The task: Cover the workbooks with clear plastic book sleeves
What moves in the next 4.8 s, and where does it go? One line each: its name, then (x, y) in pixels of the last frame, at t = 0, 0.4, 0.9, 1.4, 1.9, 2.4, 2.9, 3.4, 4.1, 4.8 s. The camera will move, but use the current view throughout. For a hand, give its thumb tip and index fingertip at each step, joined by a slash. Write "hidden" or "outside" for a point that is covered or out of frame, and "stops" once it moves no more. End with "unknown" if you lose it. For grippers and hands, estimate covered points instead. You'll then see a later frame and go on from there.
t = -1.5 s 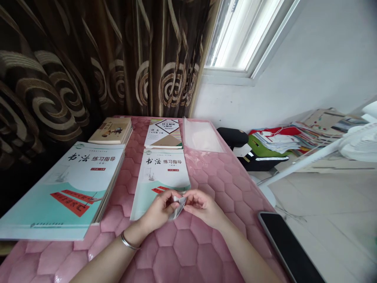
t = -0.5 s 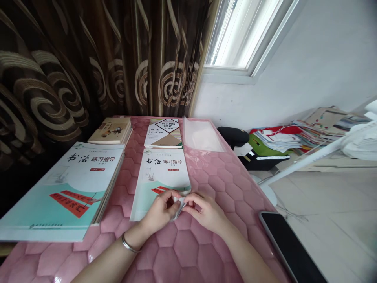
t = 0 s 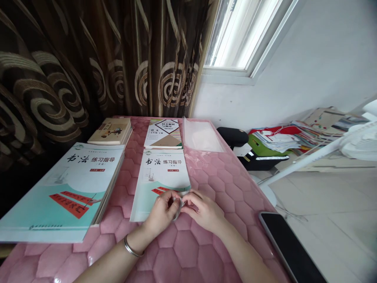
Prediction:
left hand: (180, 198)/(180, 203) (179, 198)/(181, 202) (180, 198)/(182, 204) (180, 205)/(180, 198) (180, 200)/(179, 193) (180, 202)/(182, 195) (181, 203)/(182, 197) (182, 204)/(178, 211) (181, 205)/(180, 211) (182, 206)/(182, 212)
right hand: (181, 205)/(183, 205) (183, 207)/(182, 202) (183, 207)/(176, 199) (183, 206)/(178, 199) (183, 203)/(183, 202) (184, 204)/(185, 204) (185, 207)/(188, 208) (188, 212)/(189, 213) (187, 210)/(187, 208) (187, 210)/(188, 207)

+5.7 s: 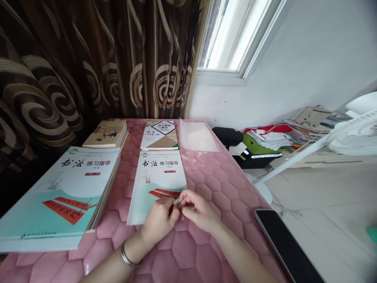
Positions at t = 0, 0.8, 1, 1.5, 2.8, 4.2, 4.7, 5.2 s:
left hand: (175, 206)/(176, 214) (174, 203)/(174, 215) (174, 203)/(174, 215) (173, 204)/(172, 215) (174, 206)/(173, 214) (174, 203)/(173, 207) stops
right hand: (183, 212)/(181, 204) (184, 213)/(178, 208) (182, 211)/(179, 210) (181, 207)/(180, 210) (182, 207)/(178, 209) (182, 207)/(172, 200) (180, 204)/(173, 194) (180, 202)/(173, 188)

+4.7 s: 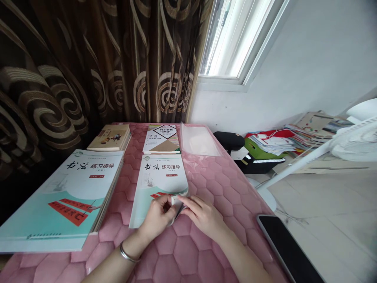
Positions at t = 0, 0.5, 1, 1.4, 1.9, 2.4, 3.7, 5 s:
white and teal calligraphy workbook in clear sleeve: (160, 187) (160, 188) (161, 187) (161, 187) (163, 186) (163, 188) (162, 187) (170, 182)
left hand: (175, 207)/(175, 210) (176, 208)/(176, 213) (182, 226)/(185, 218) (184, 225)/(183, 222) (157, 227)/(165, 224) (143, 228)/(150, 232) (139, 191)/(135, 187) (149, 171)/(143, 173)
right hand: (182, 208)/(175, 198) (183, 206)/(175, 191) (192, 215)/(196, 221) (189, 227)/(187, 221) (197, 225)/(193, 225) (185, 226)/(183, 226) (176, 196)/(182, 183) (191, 172)/(184, 174)

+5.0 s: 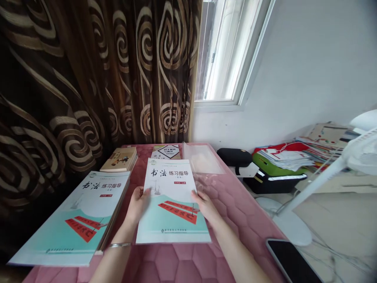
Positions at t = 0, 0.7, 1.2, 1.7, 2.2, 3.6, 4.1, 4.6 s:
white and teal calligraphy workbook in clear sleeve: (171, 200) (173, 192) (174, 185) (176, 182) (150, 193) (90, 214) stops
left hand: (151, 189)/(147, 191) (151, 193)/(152, 189) (148, 194)/(153, 192) (150, 193)/(153, 196) (114, 196)/(116, 203) (45, 230)/(57, 227) (45, 231)/(58, 223) unknown
right hand: (190, 190)/(186, 192) (196, 188)/(192, 190) (195, 193)/(192, 194) (198, 191)/(193, 191) (172, 198)/(170, 199) (104, 219)/(116, 201) (104, 223)/(114, 205) (109, 225)/(116, 205)

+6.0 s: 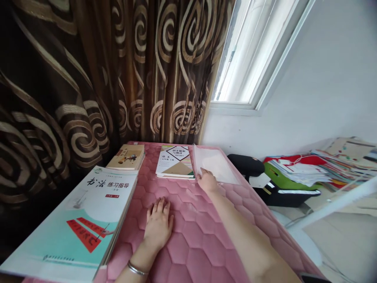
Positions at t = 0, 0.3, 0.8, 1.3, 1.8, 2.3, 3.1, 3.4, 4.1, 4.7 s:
clear plastic book sleeve: (214, 164) (209, 165) (200, 232) (198, 231) (190, 233) (189, 230) (198, 232) (194, 229) (188, 210) (184, 219)
left hand: (170, 214)/(171, 203) (168, 211)/(169, 202) (168, 212)/(165, 198) (168, 210)/(169, 202) (162, 212)/(162, 210) (148, 209)/(152, 204) (174, 229)/(174, 211) (173, 230)/(172, 211) (178, 230)/(174, 211) (179, 229)/(173, 210)
right hand: (201, 174)/(200, 169) (218, 173)/(212, 168) (200, 234)/(191, 227) (211, 210)/(205, 208) (190, 228)/(184, 225) (222, 218)/(216, 203) (238, 215)/(236, 205) (206, 223)/(204, 207) (153, 171)/(162, 165) (161, 174)/(158, 165)

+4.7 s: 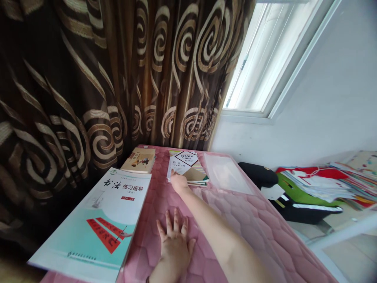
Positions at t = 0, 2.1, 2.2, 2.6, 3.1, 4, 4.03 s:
clear plastic book sleeve: (201, 226) (202, 231) (205, 232) (207, 234) (210, 234) (207, 237) (207, 236)
white and tan Chinese language workbook: (187, 166) (240, 242) (245, 244) (241, 244) (244, 244) (247, 247) (247, 247)
left hand: (193, 237)/(186, 217) (222, 272)/(205, 227) (224, 282)/(208, 229) outside/(216, 238) outside/(218, 240) outside/(218, 241) outside/(218, 241)
right hand: (173, 179)/(170, 170) (260, 234)/(267, 245) (261, 234)/(273, 247) (264, 229)/(273, 246) (267, 234)/(284, 250) stops

